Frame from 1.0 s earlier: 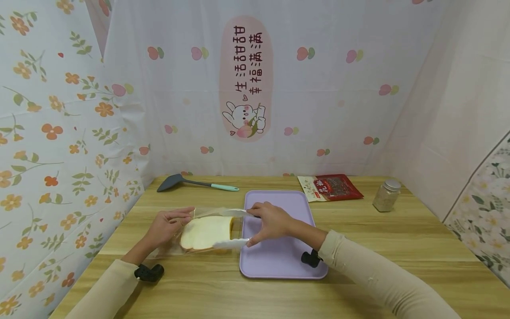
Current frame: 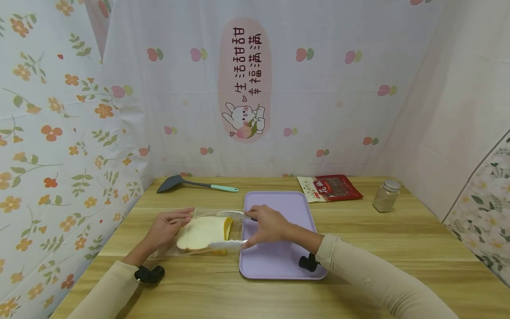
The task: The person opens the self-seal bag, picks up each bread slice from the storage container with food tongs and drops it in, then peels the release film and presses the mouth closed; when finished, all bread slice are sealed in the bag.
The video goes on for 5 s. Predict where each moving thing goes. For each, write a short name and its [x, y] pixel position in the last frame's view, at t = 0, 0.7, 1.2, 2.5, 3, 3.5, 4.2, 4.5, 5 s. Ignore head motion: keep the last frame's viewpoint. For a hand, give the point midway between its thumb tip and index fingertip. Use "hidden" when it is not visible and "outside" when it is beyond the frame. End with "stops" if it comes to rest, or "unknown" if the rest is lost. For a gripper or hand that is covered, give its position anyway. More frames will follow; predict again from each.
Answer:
white-tipped metal tongs: [243, 229] [245, 229] [251, 232] [295, 227] [316, 227] [336, 227] [356, 225] [360, 226] [361, 227]
right hand: [245, 231] [246, 232] [251, 235] [292, 229] [313, 228] [334, 227] [354, 225] [359, 225] [358, 227]

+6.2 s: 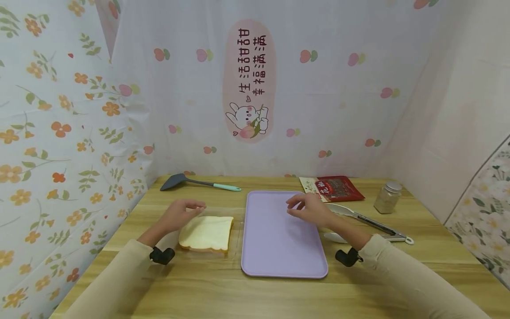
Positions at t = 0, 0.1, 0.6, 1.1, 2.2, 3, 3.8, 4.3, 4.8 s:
left hand: [206, 209] [211, 207] [226, 204] [231, 207] [234, 208] [236, 208] stops
right hand: [290, 210] [282, 209] [252, 209] [242, 210] [238, 210] [244, 208] [240, 210] stops

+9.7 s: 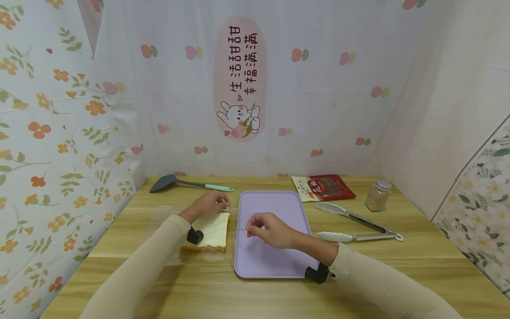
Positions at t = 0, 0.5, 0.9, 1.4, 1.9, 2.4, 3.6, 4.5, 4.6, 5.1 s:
thin clear release film strip: [238, 231] [240, 242] [245, 249] [254, 266] [311, 272] [338, 264] [345, 282] stops
left hand: [231, 207] [231, 207] [231, 208] [230, 207] [230, 207] [232, 208] [222, 210] [225, 211] [224, 210] [217, 202]
right hand: [250, 232] [256, 242] [265, 255] [284, 283] [340, 255] [340, 230] [306, 209] [224, 263] [222, 262] [227, 255]

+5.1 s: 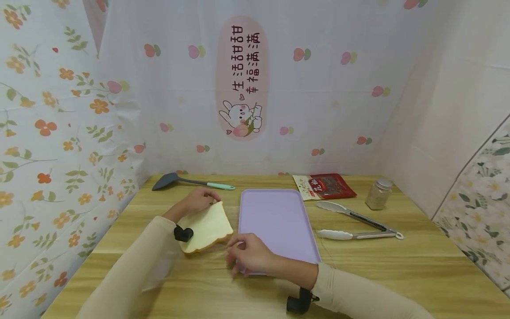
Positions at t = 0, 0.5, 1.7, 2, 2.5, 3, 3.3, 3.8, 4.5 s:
bread slice: [206, 227] [231, 229] [271, 212] [272, 212] [268, 217] [266, 213] [270, 216] [280, 217] [287, 229]
clear self-seal bag: [198, 238] [226, 240] [269, 221] [269, 221] [267, 223] [265, 220] [269, 222] [278, 224] [284, 233]
left hand: [219, 200] [216, 196] [231, 171] [233, 173] [235, 174] [231, 172] [232, 170] [240, 180] [237, 197]
right hand: [229, 251] [263, 233] [312, 178] [312, 178] [312, 187] [326, 178] [319, 174] [322, 178] [331, 183]

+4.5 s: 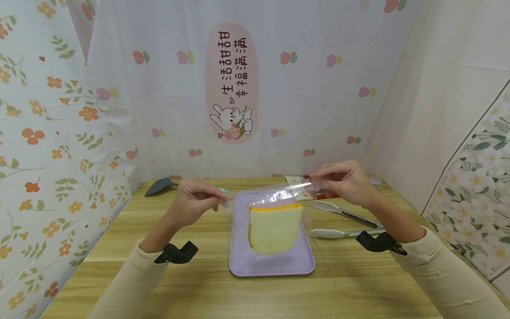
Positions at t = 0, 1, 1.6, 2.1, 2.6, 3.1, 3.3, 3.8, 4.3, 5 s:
bread slice: [275, 229] [269, 230] [274, 224] [275, 224] [270, 222] [267, 223] [266, 222] [259, 230] [263, 231] [253, 230]
clear self-seal bag: [273, 232] [268, 232] [272, 229] [272, 228] [269, 226] [264, 227] [263, 225] [256, 232] [258, 233] [249, 231]
left hand: [226, 199] [224, 195] [226, 195] [228, 195] [231, 194] [238, 187] [246, 185] [258, 188] [256, 187] [247, 183]
right hand: [318, 182] [319, 187] [317, 189] [316, 186] [312, 189] [309, 191] [311, 195] [262, 199] [263, 203] [279, 213]

